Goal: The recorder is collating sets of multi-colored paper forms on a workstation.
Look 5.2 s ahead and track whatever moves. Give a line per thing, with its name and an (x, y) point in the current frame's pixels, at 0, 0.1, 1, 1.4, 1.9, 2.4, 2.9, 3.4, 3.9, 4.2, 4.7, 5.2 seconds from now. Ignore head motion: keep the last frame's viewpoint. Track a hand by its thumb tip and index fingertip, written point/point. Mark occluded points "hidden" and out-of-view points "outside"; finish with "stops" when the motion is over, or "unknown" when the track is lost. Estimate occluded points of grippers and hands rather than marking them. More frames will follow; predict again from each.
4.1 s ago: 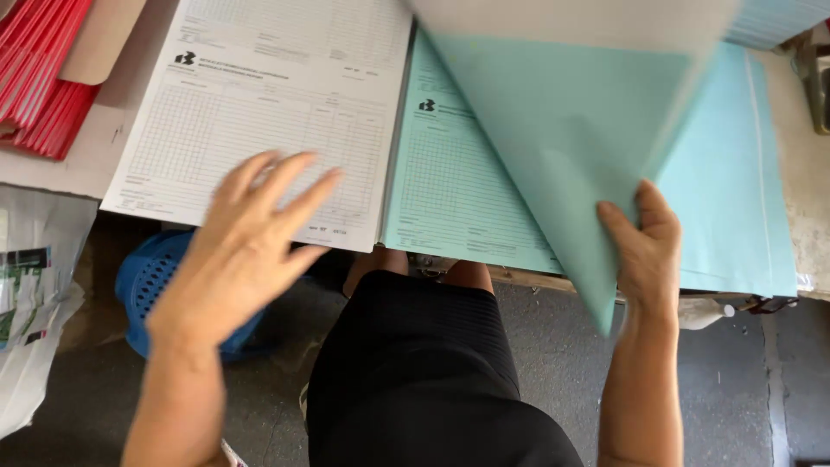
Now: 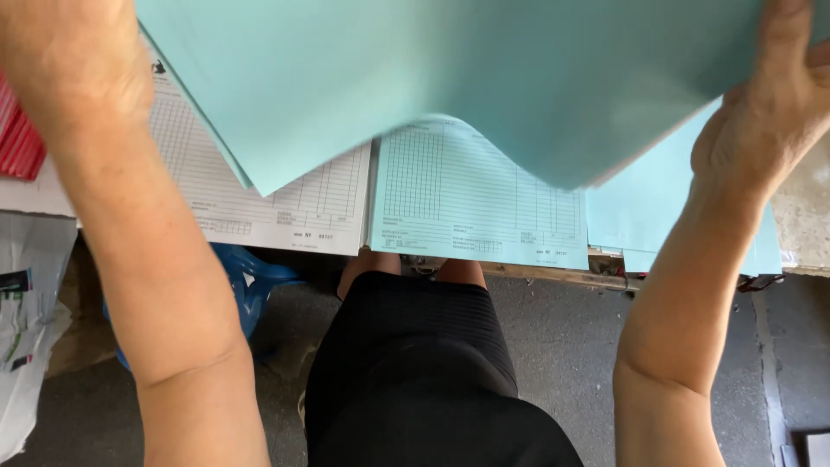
bundle of blue and white forms: (441, 65) (441, 73) (604, 144) (668, 151) (683, 153) stops
second bundle of blue and white forms: hidden hidden hidden hidden hidden hidden (477, 151) (524, 119) (528, 118) (469, 141) (547, 121) (530, 132)
white printed form: (266, 208) (266, 208) (266, 208) (266, 208) (302, 130) (427, 148) (447, 48) (457, 75) (467, 102) (472, 118) hidden hidden
white printed form: hidden hidden hidden hidden (187, 137) (187, 137) (187, 137) (231, 86) (395, 157) (335, 147) hidden hidden
white printed form: hidden hidden hidden hidden hidden hidden hidden (248, 156) (248, 156) (248, 156) (248, 156) (212, 99)
right hand: (760, 26)/(791, 10) (685, 75)/(728, 44) (689, 234)/(725, 195) (712, 259)/(755, 246) (714, 249)/(799, 260) (705, 240)/(719, 219) (528, 229)/(531, 209) (578, 215)/(621, 184) (565, 211)/(558, 196) (477, 284)/(479, 249) (576, 214)/(584, 192) (577, 211)/(602, 175)

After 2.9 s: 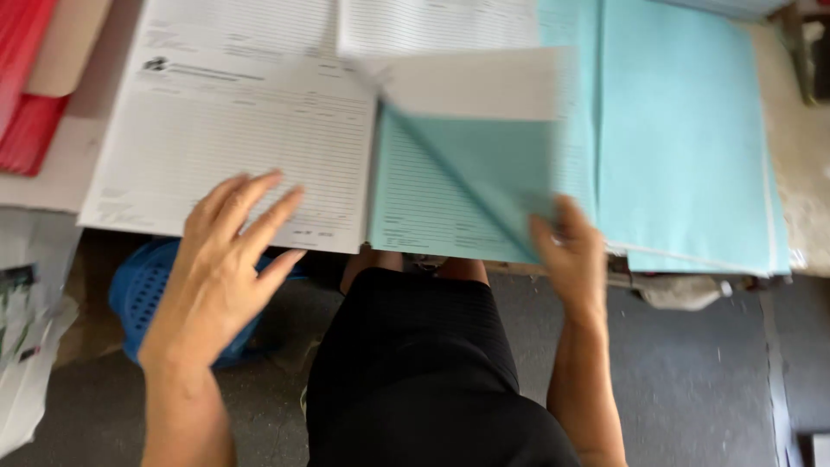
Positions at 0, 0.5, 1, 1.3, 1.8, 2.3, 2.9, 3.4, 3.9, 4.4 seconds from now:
second bundle of blue and white forms: (480, 143) (527, 108) (531, 106) (471, 133) (550, 111) (534, 122) (459, 120) (494, 101) (530, 120) (549, 115)
white printed form: (447, 39) (458, 66) (468, 92) (474, 109) hidden hidden hidden (524, 69) hidden hidden
white printed form: (240, 104) (212, 84) (402, 150) (346, 140) hidden hidden hidden hidden hidden hidden
white printed form: hidden (247, 146) (247, 146) (247, 146) (247, 146) (211, 91) (370, 241) hidden hidden hidden
white printed form: hidden hidden hidden hidden hidden (236, 104) (236, 104) (236, 104) (237, 127) (222, 94)
left hand: (304, 258)/(303, 207) (184, 196)/(177, 176) (463, 262)/(469, 246) (444, 266)/(453, 260) (264, 260)/(271, 216) (187, 194)/(178, 179) (459, 267)/(456, 253) (407, 235)/(416, 207) (230, 232)/(229, 218) (182, 158)/(160, 132)
right hand: (533, 221)/(535, 200) (584, 205)/(628, 172) (569, 199)/(562, 185) (482, 277)/(483, 242) (582, 204)/(589, 182) (582, 201)/(607, 163) (492, 239)/(482, 222) (539, 218)/(529, 195) (556, 198)/(569, 174) (574, 192)/(656, 143)

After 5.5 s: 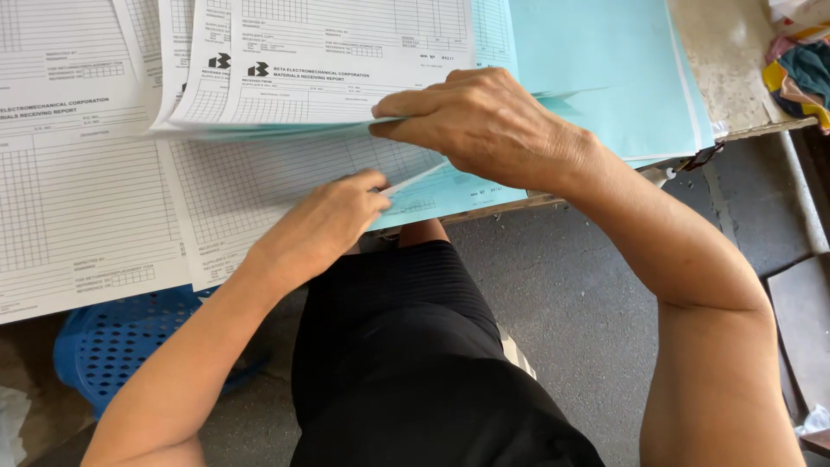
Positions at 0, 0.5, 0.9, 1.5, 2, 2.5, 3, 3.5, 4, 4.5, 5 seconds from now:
second bundle of blue and white forms: (350, 65) (389, 57) (408, 53) (331, 94) (330, 38) (323, 41) (394, 69) (572, 45) (552, 59) stops
white printed form: (71, 156) (71, 156) (71, 156) (71, 156) (71, 156) (71, 156) (71, 156) (19, 142) outside (297, 85) (393, 67)
white printed form: hidden hidden hidden hidden hidden hidden hidden hidden (176, 190) (176, 190) (114, 158)
left hand: (383, 216)/(379, 209) (218, 107)/(116, 47) (78, 1)/outside (151, 36)/outside outside outside (183, 283)/(159, 216) (132, 274)/(125, 262) (30, 211)/outside (392, 242)/(405, 227) (121, 265)/(123, 250)

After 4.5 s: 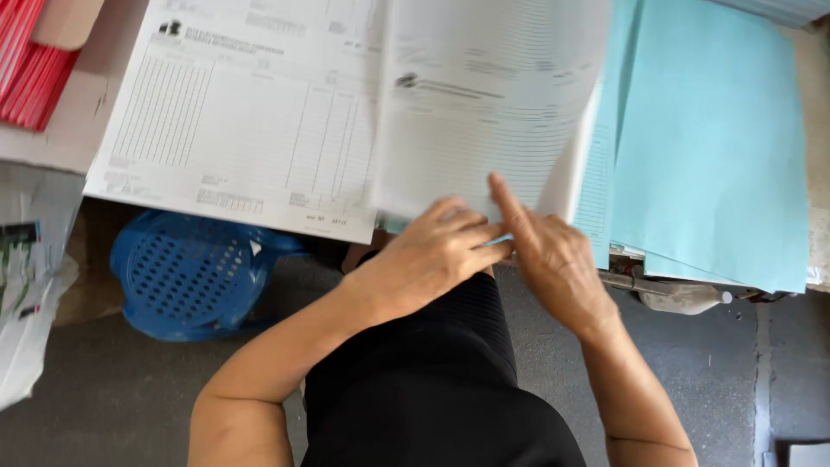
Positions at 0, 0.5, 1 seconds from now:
white printed form: (486, 97) (556, 108) (574, 138)
white printed form: (240, 97) (271, 104) (294, 92)
blue printed form: (597, 169) (597, 169) (460, 138)
left hand: (480, 261)/(499, 251) (242, 195)/(247, 183) (232, 189)/(227, 182)
right hand: (513, 237)/(504, 185) (561, 228)/(520, 210) (533, 267)/(532, 256)

